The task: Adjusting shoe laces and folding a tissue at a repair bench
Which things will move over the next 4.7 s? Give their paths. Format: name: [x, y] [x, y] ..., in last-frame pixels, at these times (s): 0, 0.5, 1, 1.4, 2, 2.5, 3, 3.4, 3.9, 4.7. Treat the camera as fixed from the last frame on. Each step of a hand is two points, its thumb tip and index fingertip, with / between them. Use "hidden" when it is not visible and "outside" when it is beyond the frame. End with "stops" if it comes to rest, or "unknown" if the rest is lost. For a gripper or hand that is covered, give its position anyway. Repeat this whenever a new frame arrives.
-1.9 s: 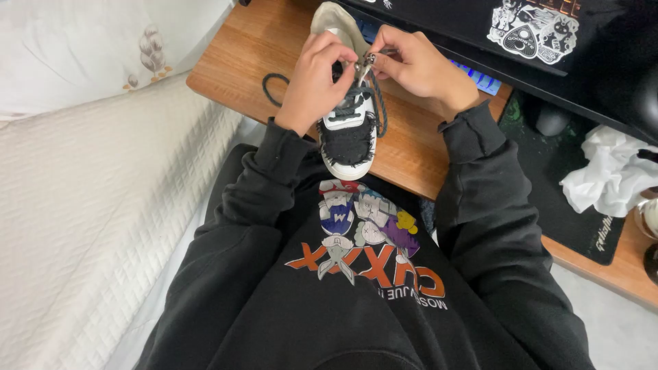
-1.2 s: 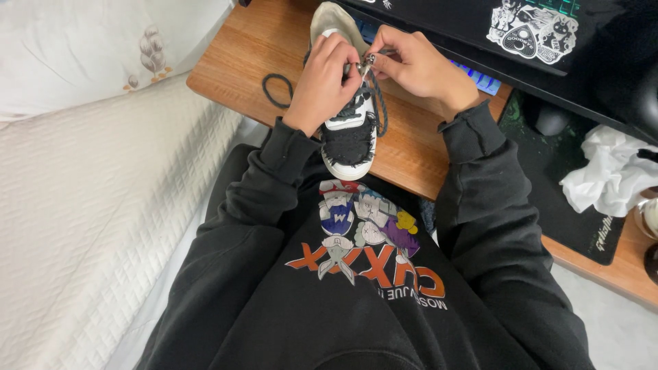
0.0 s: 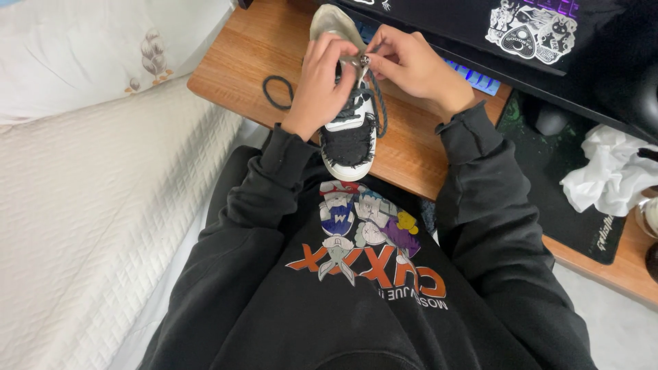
dark grey shoelace: [356, 101] [353, 101] [342, 91] [333, 85] [335, 88] [334, 87] [336, 89] [343, 86] [351, 85] [351, 83]
left hand: [350, 64]/[356, 55] [356, 56]/[355, 61] [295, 31]/[296, 29] [197, 20]/[197, 18] [294, 51]/[287, 53] [275, 48]/[269, 60] [303, 60]/[309, 60] [309, 54]/[316, 41] [310, 56]/[307, 63] [259, 92]/[264, 94]
right hand: [366, 60]/[372, 59] [382, 62]/[363, 58] [379, 62]/[361, 56] [366, 74]/[361, 60] [378, 62]/[362, 57] [375, 64]/[362, 58] [364, 72]/[344, 47] [393, 56]/[410, 64] [429, 51]/[436, 55] [384, 52]/[377, 57]

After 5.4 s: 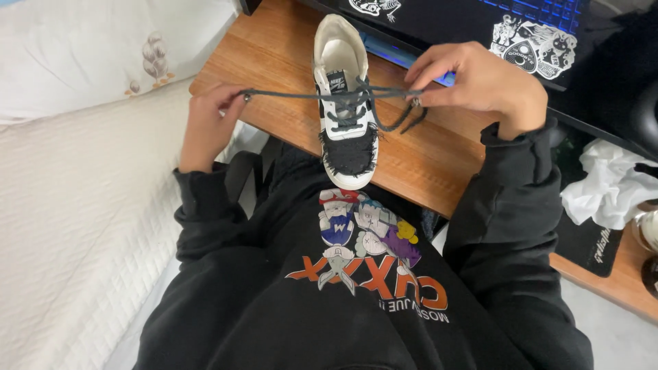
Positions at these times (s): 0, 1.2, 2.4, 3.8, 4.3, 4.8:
dark grey shoelace: [350, 98] [348, 111] [349, 112] [337, 113] stops
left hand: [242, 97]/[252, 89] [304, 91]/[315, 83] [308, 97]/[318, 87] [314, 91]/[323, 82] [316, 87]/[324, 80] [311, 87]/[315, 84]
right hand: [416, 103]/[412, 97] [398, 49]/[397, 32] [408, 37]/[427, 7] [336, 93]/[326, 79] [335, 92]/[326, 83] [331, 91]/[322, 80]

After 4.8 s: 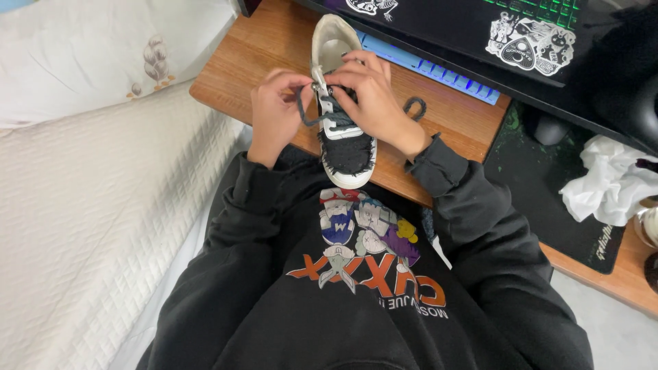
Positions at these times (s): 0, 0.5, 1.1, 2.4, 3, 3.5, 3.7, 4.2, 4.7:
dark grey shoelace: [336, 111] [336, 111] [337, 108] [343, 102] [343, 94] stops
left hand: [310, 86]/[314, 84] [318, 86]/[313, 82] [290, 63]/[330, 68] [302, 57]/[329, 64] [314, 67]/[329, 65] [323, 83]/[331, 65] [326, 87]/[333, 66] [316, 91]/[330, 65] [302, 76]/[330, 66]
right hand: [330, 90]/[321, 80] [330, 83]/[327, 78] [335, 77]/[337, 79] [387, 30]/[389, 33] [341, 74]/[336, 64] [383, 45]/[376, 46] [405, 36]/[400, 44] [411, 34]/[408, 46] [405, 28]/[401, 38]

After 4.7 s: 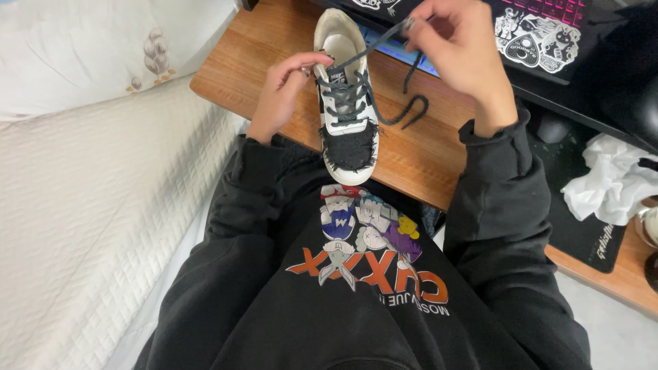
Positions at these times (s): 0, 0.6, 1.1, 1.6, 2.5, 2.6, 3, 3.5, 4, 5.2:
dark grey shoelace: [350, 90] [342, 100] [347, 94] [353, 100] [355, 108] [352, 106] [352, 102] [347, 112] [350, 99] [352, 90]
left hand: [303, 71]/[331, 60] [318, 72]/[326, 93] [208, 76]/[252, 105] [342, 139]/[339, 134] [362, 161]/[360, 152] [363, 159]/[361, 149] [362, 159]/[366, 153] [344, 109]/[353, 105] [346, 102]/[348, 76] [347, 87]/[334, 87]
right hand: [408, 22]/[404, 33] [358, 112]/[362, 69] [388, 91]/[373, 103] [386, 49]/[374, 54] [366, 89]/[354, 59] [363, 96]/[353, 83] [390, 76]/[393, 44] [348, 122]/[355, 131] [357, 80]/[351, 100] [405, 65]/[439, 84]

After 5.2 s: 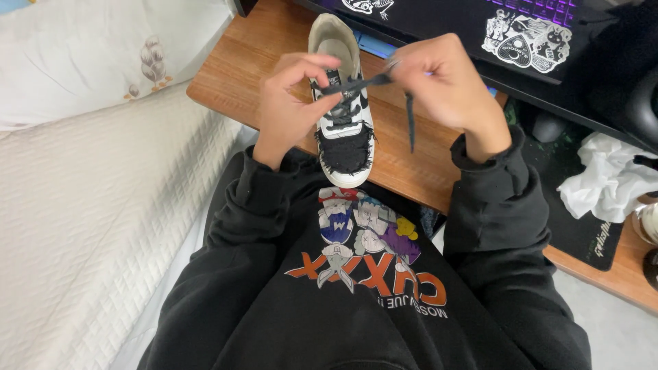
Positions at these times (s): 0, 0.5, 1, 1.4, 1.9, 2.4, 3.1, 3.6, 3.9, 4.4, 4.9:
dark grey shoelace: [344, 95] [343, 90] [338, 87] [337, 101] [334, 105] [338, 90] stops
left hand: [340, 92]/[327, 92] [318, 80]/[320, 68] [218, 77]/[208, 64] [305, 108]/[320, 78] [323, 112]/[331, 89] [317, 85]/[320, 79] [312, 69]/[322, 75] [317, 63]/[323, 73] [320, 66]/[325, 77] [310, 58]/[328, 65] [317, 66]/[333, 56]
right hand: [396, 69]/[430, 87] [406, 73]/[415, 79] [417, 84]/[422, 78] [363, 131]/[356, 88] [344, 127]/[343, 113] [357, 72]/[340, 62] [352, 65]/[353, 77] [350, 64]/[354, 75] [352, 58]/[366, 80] [370, 36]/[361, 57] [360, 44]/[350, 54]

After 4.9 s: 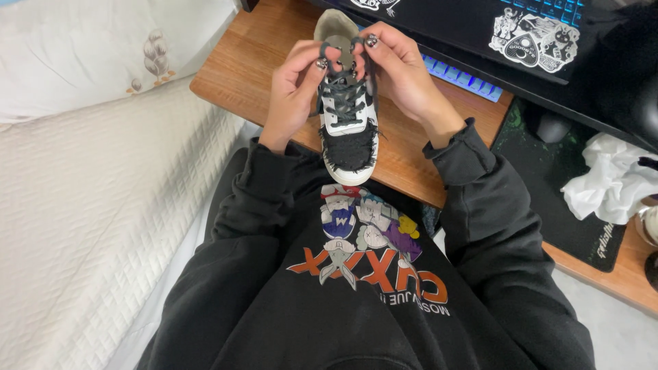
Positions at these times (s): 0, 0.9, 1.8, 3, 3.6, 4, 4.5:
left hand: [323, 63]/[339, 53] [338, 71]/[326, 75] [346, 73]/[345, 60] [343, 70]/[333, 61] [340, 76]/[342, 75] [348, 80]/[346, 69] [332, 63]/[337, 57]
right hand: [367, 40]/[356, 51] [351, 63]/[344, 48] [346, 85]/[333, 62] [345, 59]/[337, 56] [339, 79]/[330, 71] [353, 59]/[343, 53] [356, 59]/[355, 58]

